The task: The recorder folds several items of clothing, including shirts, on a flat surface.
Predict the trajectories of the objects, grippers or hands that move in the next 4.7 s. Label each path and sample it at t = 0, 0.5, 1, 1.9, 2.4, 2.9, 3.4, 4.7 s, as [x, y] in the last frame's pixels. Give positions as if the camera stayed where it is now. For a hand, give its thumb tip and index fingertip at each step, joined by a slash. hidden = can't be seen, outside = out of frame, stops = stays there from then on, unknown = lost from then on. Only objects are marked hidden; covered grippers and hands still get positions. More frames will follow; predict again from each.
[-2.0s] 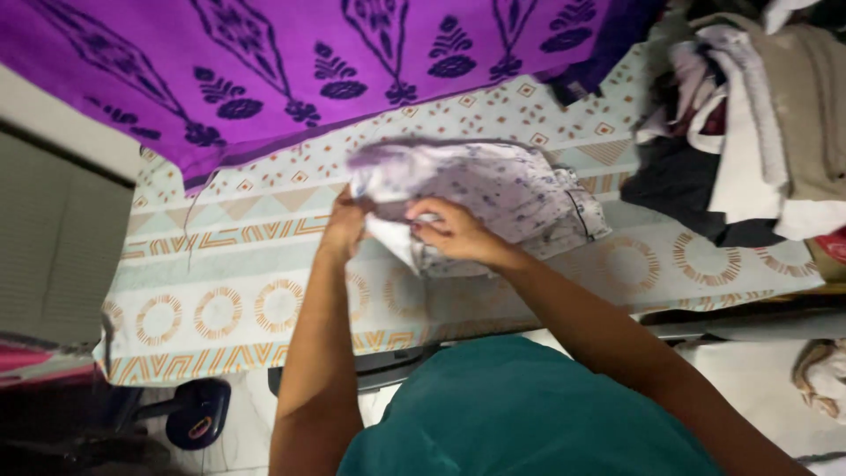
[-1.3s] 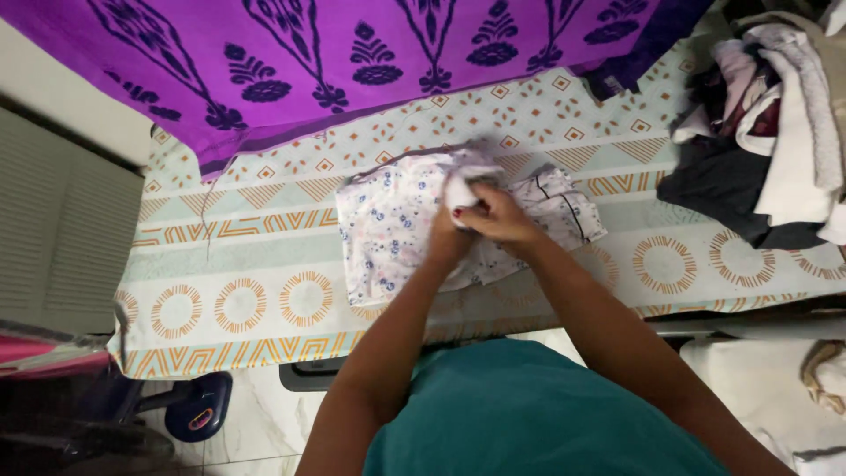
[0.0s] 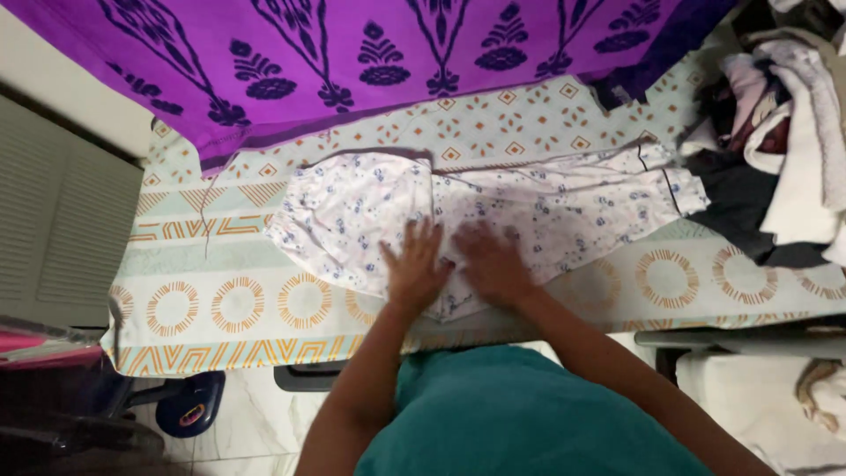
white floral pajama pants: [463, 222] [453, 237] [438, 243] [415, 246] [438, 234] [438, 234] [438, 234] [419, 255]
left hand: [437, 255]/[430, 220] [317, 249]/[269, 234] [298, 274]/[278, 252] [293, 304]/[240, 299] [359, 277]/[344, 252] [418, 261]/[399, 226] [480, 296]/[476, 242] [451, 198]/[447, 185]
right hand: [522, 225]/[538, 191] [508, 208]/[508, 171] [454, 238]/[451, 205] [416, 243]/[413, 214] [409, 271]/[399, 238] [447, 263]/[444, 225] [502, 263]/[509, 216] [608, 173]/[619, 142]

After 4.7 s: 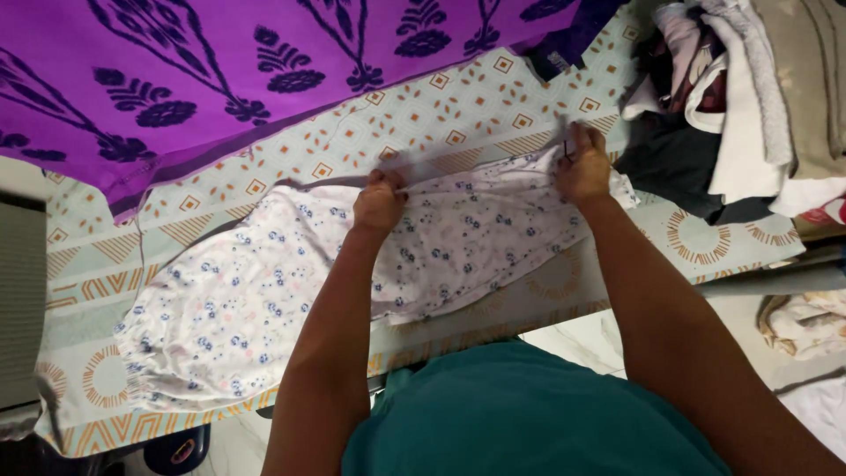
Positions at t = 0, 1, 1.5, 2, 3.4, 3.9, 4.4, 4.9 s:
white floral pajama pants: [377, 258] [374, 245] [375, 248] [373, 250] [373, 246] [329, 252] [324, 251] [341, 256]
left hand: [405, 196]/[399, 182] [449, 228]/[447, 216] [478, 255]/[478, 251] [466, 266]/[467, 262] [415, 225]/[420, 215] [219, 268]/[273, 240] [240, 283]/[223, 262] [258, 291]/[241, 276]
right hand: [566, 158]/[575, 126] [594, 147]/[601, 148] [602, 147]/[608, 145] [610, 172]/[625, 161] [554, 179]/[574, 159] [399, 263]/[388, 245] [419, 259]/[412, 247] [449, 239]/[441, 215]

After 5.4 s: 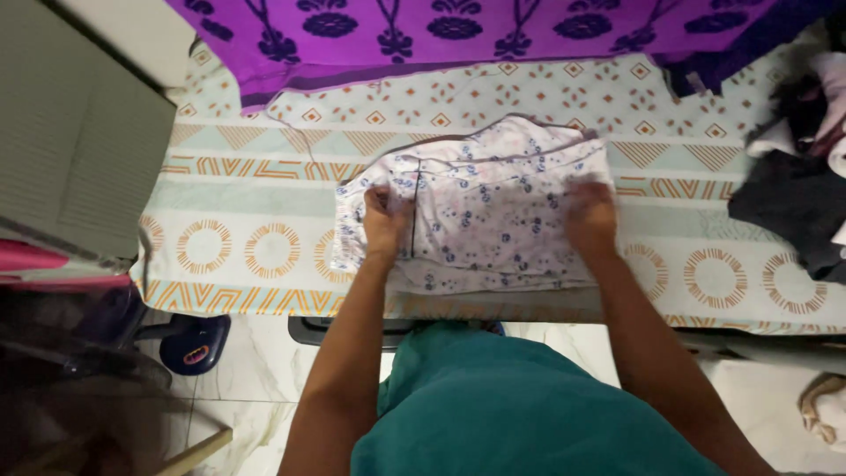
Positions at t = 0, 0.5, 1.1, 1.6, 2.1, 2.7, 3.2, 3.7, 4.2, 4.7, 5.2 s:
left hand: [409, 207]/[392, 192] [380, 197]/[374, 171] [364, 191]/[361, 183] [363, 211]/[344, 167] [371, 206]/[378, 172] [370, 216]/[352, 167] [362, 221]/[361, 187] [368, 225]/[336, 217] [362, 218]/[348, 219] [352, 230]/[339, 228] [357, 227]/[341, 216]
right hand: [585, 210]/[586, 190] [548, 194]/[541, 183] [533, 165]/[529, 154] [530, 163]/[532, 157] [529, 162]/[530, 160] [544, 153]/[546, 151] [492, 207]/[487, 177] [478, 255]/[479, 216] [520, 240]/[523, 204] [530, 253]/[531, 219] [572, 280]/[556, 265]

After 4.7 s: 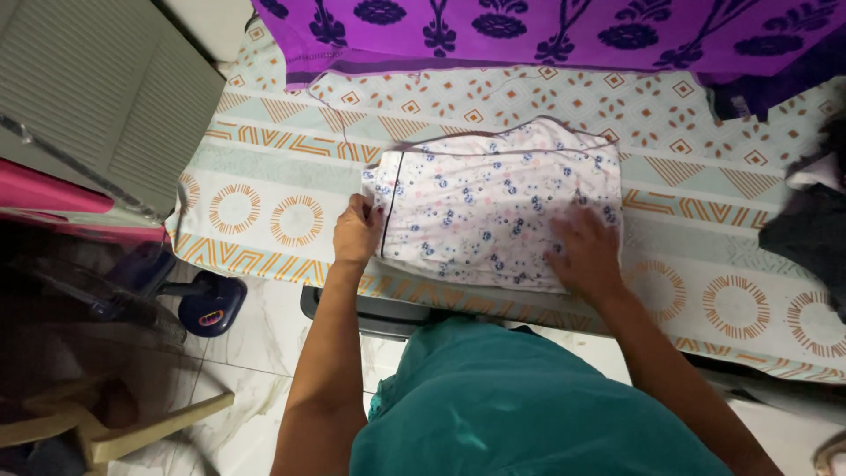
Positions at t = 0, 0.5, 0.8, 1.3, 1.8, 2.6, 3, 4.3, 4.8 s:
white floral pajama pants: [496, 212] [501, 208] [503, 206] [495, 215] [495, 215] [483, 217] [447, 207] [513, 215] [501, 199]
left hand: [380, 210]/[367, 206] [385, 208]/[371, 195] [381, 212]/[382, 197] [403, 217]/[407, 202] [476, 228]/[471, 191] [514, 248]/[515, 213] [406, 182]/[438, 176] [452, 191]/[448, 177] [509, 226]/[512, 187]
right hand: [554, 253]/[559, 220] [594, 286]/[579, 268] [609, 289]/[599, 275] [604, 274]/[597, 269] [532, 226]/[538, 189] [568, 234]/[593, 203] [461, 196]/[458, 141] [565, 209]/[565, 184] [516, 230]/[532, 197]

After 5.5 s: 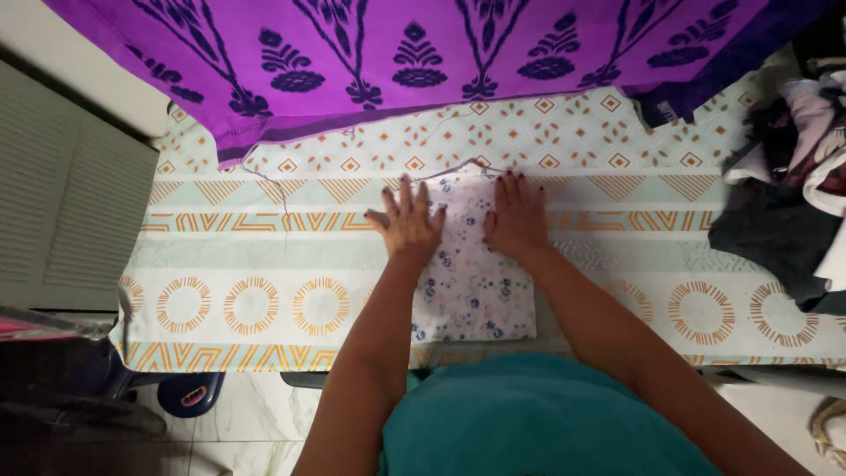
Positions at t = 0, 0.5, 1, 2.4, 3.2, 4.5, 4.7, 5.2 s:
white floral pajama pants: [471, 254] [471, 254] [480, 253] outside outside outside outside outside
left hand: [449, 216]/[433, 188] [459, 282]/[448, 241] [451, 265]/[400, 238] outside outside outside outside outside
right hand: [489, 218]/[499, 182] [476, 271]/[486, 231] [527, 263]/[553, 224] outside outside outside outside outside

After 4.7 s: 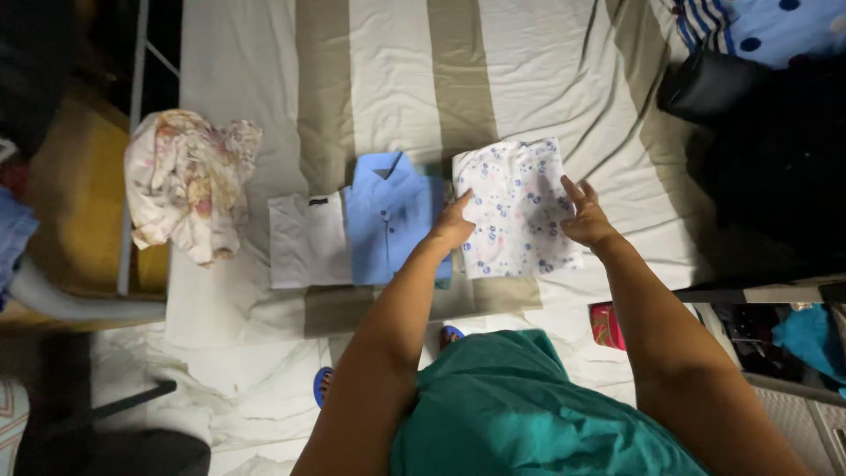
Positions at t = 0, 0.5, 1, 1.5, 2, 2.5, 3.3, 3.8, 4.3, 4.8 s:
white floral pajama pants: [516, 209] [561, 249] [561, 249] hidden hidden hidden hidden hidden hidden hidden
left hand: [465, 220]/[472, 188] [417, 199]/[394, 175] [327, 213]/[291, 199] [129, 325]/[55, 332] outside outside [45, 120]/outside outside outside unknown
right hand: [568, 229]/[557, 181] [501, 214]/[491, 187] [393, 197]/[365, 175] [167, 284]/[106, 277] [25, 331]/outside outside [85, 106]/[84, 31] outside outside outside

